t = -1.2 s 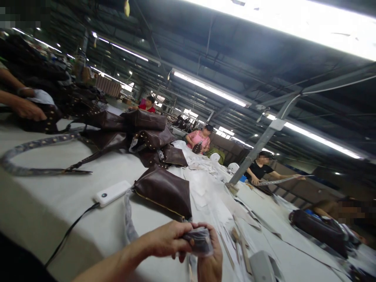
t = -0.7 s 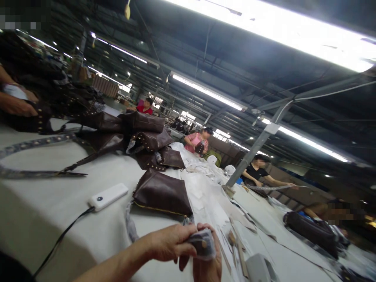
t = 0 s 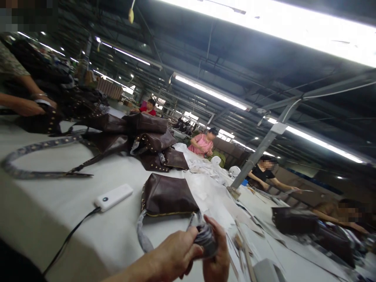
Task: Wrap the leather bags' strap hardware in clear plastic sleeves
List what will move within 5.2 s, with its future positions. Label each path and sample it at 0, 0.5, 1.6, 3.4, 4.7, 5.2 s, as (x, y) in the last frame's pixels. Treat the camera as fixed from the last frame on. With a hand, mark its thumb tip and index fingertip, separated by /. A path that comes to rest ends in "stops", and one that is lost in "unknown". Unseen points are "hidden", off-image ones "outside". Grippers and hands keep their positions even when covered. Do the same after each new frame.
dark brown leather bag with plastic-sleeved straps: (168, 196) (171, 200) (177, 203) (176, 206) (177, 222) (178, 226)
left hand: (200, 252)/(202, 252) (198, 253)/(200, 259) (189, 269)/(189, 276) (151, 255)/(153, 256) (175, 264)/(172, 270) outside
right hand: (201, 239)/(206, 224) (197, 243)/(201, 229) (191, 256)/(191, 249) (220, 226)/(211, 232) (194, 268)/(193, 264) (199, 277)/(196, 271)

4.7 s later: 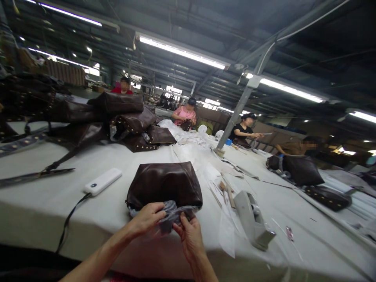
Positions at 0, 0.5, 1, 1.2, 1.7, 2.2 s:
left hand: (165, 214)/(165, 219) (167, 225)/(163, 229) (153, 223)/(159, 225) (148, 246)/(157, 246) (169, 238)/(166, 240) (168, 242)/(166, 245)
right hand: (181, 212)/(182, 210) (185, 216)/(186, 214) (194, 216)/(194, 218) (194, 215)/(193, 217) (194, 217)/(192, 214) (209, 213)/(209, 213)

